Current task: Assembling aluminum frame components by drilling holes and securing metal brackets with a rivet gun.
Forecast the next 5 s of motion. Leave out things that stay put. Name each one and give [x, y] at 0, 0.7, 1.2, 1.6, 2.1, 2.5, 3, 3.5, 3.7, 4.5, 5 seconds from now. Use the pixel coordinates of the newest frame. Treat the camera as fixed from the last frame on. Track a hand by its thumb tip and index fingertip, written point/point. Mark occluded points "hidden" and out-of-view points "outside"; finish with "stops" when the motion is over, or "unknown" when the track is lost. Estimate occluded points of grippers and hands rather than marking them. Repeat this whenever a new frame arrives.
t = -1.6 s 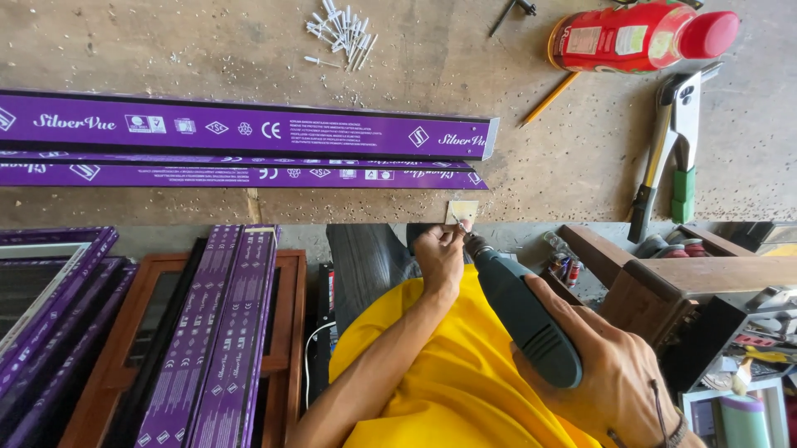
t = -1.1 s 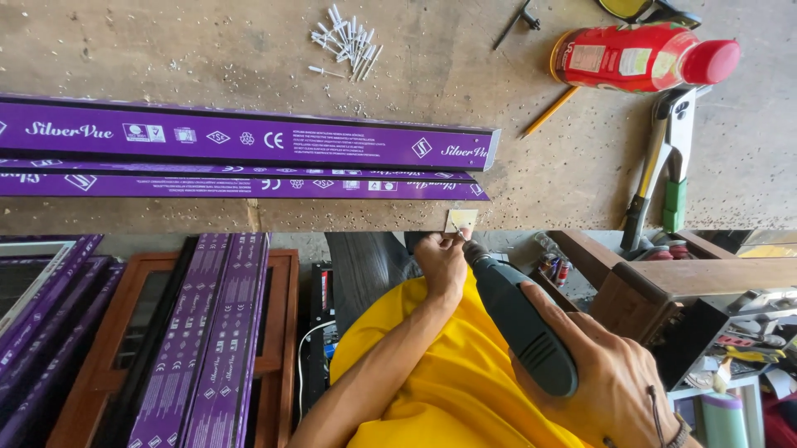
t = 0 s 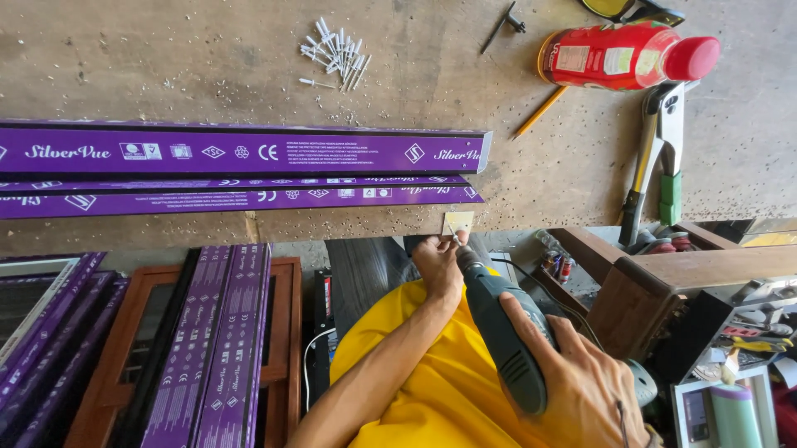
blue-gray electric drill: [504, 330] [490, 337] [488, 338] [489, 330] [709, 354] outside outside [782, 161] stops
small aluminum corner bracket: [457, 224] [458, 222] [459, 221] [458, 221] [457, 221] [458, 229] [297, 305] [584, 228] [567, 220] [530, 231] [527, 264]
purple mitered aluminum profile: [243, 198] [243, 198] [243, 198] [243, 198] [243, 198] [243, 198] [243, 198] [243, 198] [243, 198] [134, 256] [196, 274]
purple aluminum profile with end bracket: [245, 149] [245, 149] [245, 149] [245, 149] [245, 149] [245, 149] [245, 149] [245, 149] [155, 173] [78, 66] [78, 66]
left hand: [462, 230]/[460, 239] [464, 231]/[464, 243] [464, 230]/[461, 243] [464, 229]/[458, 233] [461, 231]/[455, 230] [465, 242]/[453, 242] [302, 316]/[290, 312] [574, 253]/[574, 263] [480, 220]/[517, 201] [489, 250]/[491, 229] [523, 278]/[545, 237]
right hand: [521, 386]/[508, 286] [494, 388]/[491, 301] [505, 382]/[483, 305] [491, 383]/[497, 293] [666, 399]/[743, 324] [725, 221]/outside [727, 172]/outside [608, 245]/[606, 203] [591, 234]/[597, 201] [551, 228]/[548, 208] [536, 256]/[533, 212]

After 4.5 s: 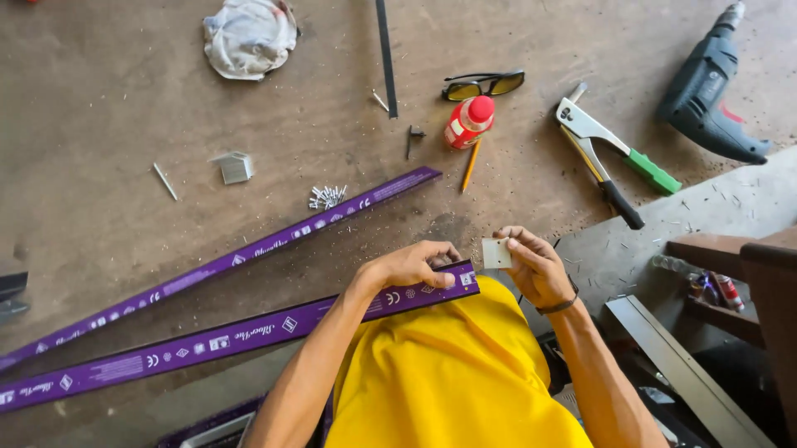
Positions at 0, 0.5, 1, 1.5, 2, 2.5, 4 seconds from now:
small aluminum corner bracket: [497, 253] [488, 276] [484, 277] [481, 276] hidden hidden hidden
purple mitered aluminum profile: [237, 339] [256, 333] [269, 330] [266, 327] [266, 326] [265, 329] [195, 329]
left hand: [453, 277]/[461, 262] [464, 283]/[480, 251] [468, 287]/[490, 262] [463, 281]/[486, 260] [461, 281]/[483, 262] [464, 282]/[485, 261] [448, 260]/[460, 262]
right hand: [512, 244]/[501, 230] [487, 267]/[476, 238] [480, 269]/[460, 241] [477, 269]/[457, 244] [475, 269]/[456, 244] [476, 272]/[456, 248] [348, 188]/[348, 185]

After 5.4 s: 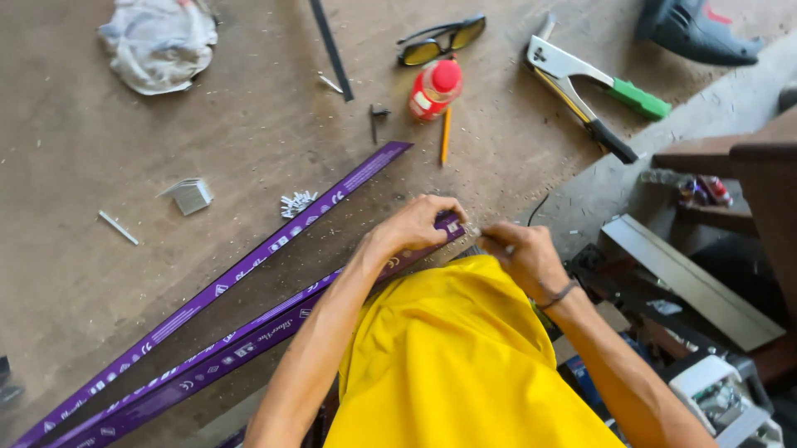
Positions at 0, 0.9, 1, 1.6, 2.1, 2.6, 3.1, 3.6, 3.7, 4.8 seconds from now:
purple mitered aluminum profile: [243, 345] [287, 334] [290, 331] [294, 330] [329, 309] [312, 309] [304, 316] [304, 319] [303, 319] [318, 298]
hand rivet gun with green and black handles: [582, 85] [582, 85] [582, 85] [582, 85] [586, 77] [600, 241] [557, 269] [553, 266] [551, 266] [513, 261]
white blind rivet: [477, 231] [460, 241] [464, 241] hidden hidden [503, 228] [504, 219] [502, 218] [502, 217] hidden
left hand: [448, 231]/[468, 220] [455, 238]/[474, 225] [456, 239]/[474, 225] [457, 236]/[477, 221] [470, 241]/[483, 226] [486, 216]/[508, 206] [491, 210]/[509, 197] stops
right hand: [478, 242]/[477, 233] [456, 248]/[461, 247] [459, 252]/[463, 247] [480, 250]/[491, 214] [587, 112]/[598, 104] [598, 283]/[582, 271] [572, 307]/[551, 303] [576, 305]/[554, 302] [572, 307]/[550, 297] [512, 267]/[524, 263]

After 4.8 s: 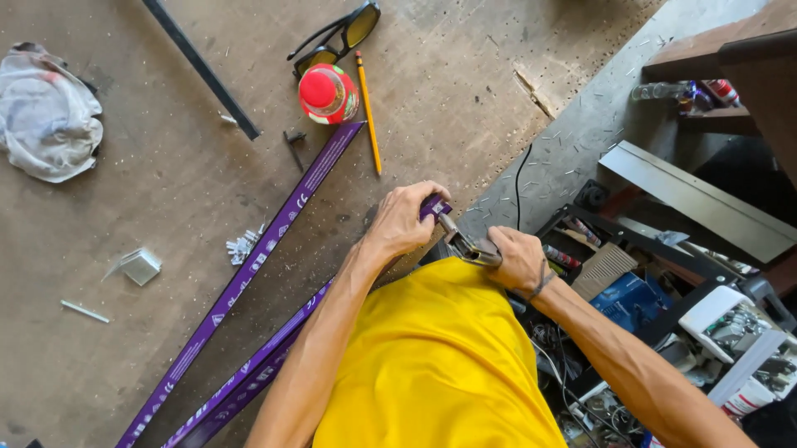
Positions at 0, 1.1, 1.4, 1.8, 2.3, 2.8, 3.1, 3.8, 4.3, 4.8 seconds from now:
purple mitered aluminum profile: [268, 358] [272, 352] [272, 353] [267, 352] [271, 363] [259, 386] [256, 376] [320, 376] outside outside
hand rivet gun with green and black handles: [479, 253] [480, 251] [484, 257] [483, 255] [479, 251] [489, 249] [485, 239] [574, 230] [602, 195] [632, 212]
left hand: [431, 215]/[452, 197] [430, 211]/[450, 192] [429, 213]/[446, 192] [428, 212]/[449, 192] [428, 210]/[449, 190] [426, 214]/[447, 192] [425, 211]/[445, 190] [467, 279]/[481, 286] [423, 224]/[434, 204] [231, 144]/[219, 113]
right hand: [481, 256]/[493, 249] [479, 268]/[486, 246] [511, 281]/[496, 249] [496, 279]/[492, 249] [475, 262]/[489, 254] [517, 291]/[498, 264] [481, 263]/[497, 246] [568, 252]/[577, 246] [589, 217]/[598, 225] [648, 207]/[632, 214]

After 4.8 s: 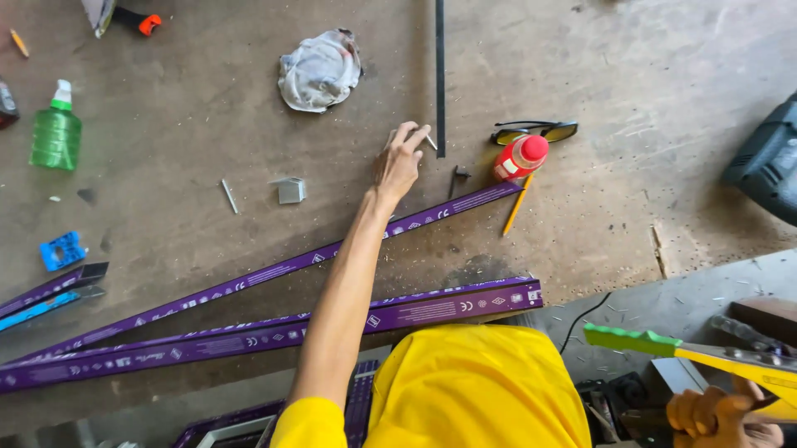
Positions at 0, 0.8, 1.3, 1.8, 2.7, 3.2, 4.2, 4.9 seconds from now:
purple mitered aluminum profile: [268, 339] [268, 339] [268, 339] [268, 339] [301, 330] [297, 330] [295, 333] [314, 337]
hand rivet gun with green and black handles: [735, 367] [591, 320] [571, 305] [547, 284] [622, 340] [582, 358] [558, 347] [540, 366]
white blind rivet: [430, 139] [583, 263] [549, 248] [499, 204] [589, 269] [548, 301] hidden hidden
left hand: [416, 152]/[427, 130] [578, 250]/[574, 247] [534, 234]/[529, 236] [557, 263]/[495, 192] [531, 312]/[542, 273] [531, 303]/[545, 286] [524, 300]/[545, 284] [518, 307]/[547, 290]
right hand: [744, 378]/[723, 379] [609, 335]/[553, 323] [586, 321]/[533, 316] [514, 307]/[515, 326] [610, 355]/[607, 356] [583, 390]/[583, 375] [561, 384]/[562, 358] [543, 389]/[557, 356]

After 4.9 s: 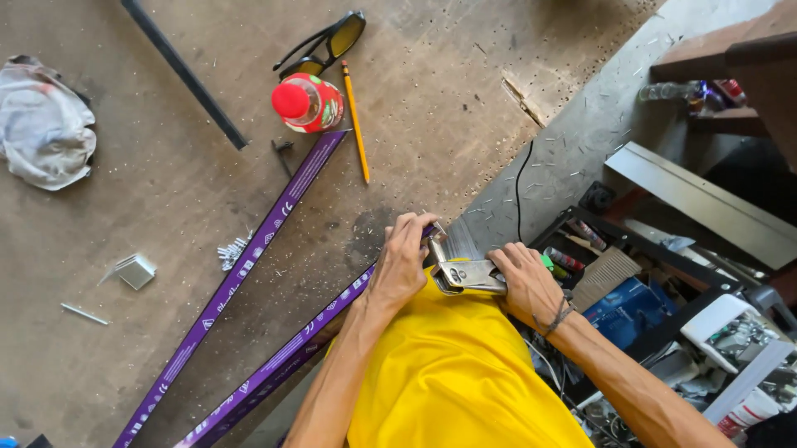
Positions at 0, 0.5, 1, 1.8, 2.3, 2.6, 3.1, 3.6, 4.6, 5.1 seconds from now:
purple mitered aluminum profile: [280, 367] [272, 366] [264, 372] [247, 383] [251, 380] [246, 385] [244, 387] [238, 388] [253, 387] [235, 384]
hand rivet gun with green and black handles: [479, 276] [473, 278] [468, 273] [481, 274] [483, 270] [472, 264] [472, 268] [471, 264] [474, 267] [550, 256]
left hand: [420, 249]/[435, 219] [417, 246]/[430, 215] [421, 245]/[434, 218] [423, 244]/[436, 221] [421, 247]/[438, 223] [419, 245]/[437, 223] [420, 239]/[434, 217] [416, 243]/[434, 220] [426, 242]/[436, 219] [392, 242]/[395, 186]
right hand: [492, 294]/[488, 259] [480, 296]/[487, 267] [484, 301]/[483, 271] [515, 318]/[494, 263] [475, 289]/[482, 266] [466, 270]/[484, 270] [488, 313]/[473, 294] [463, 281]/[482, 273] [468, 291]/[479, 276] [529, 279]/[547, 275]

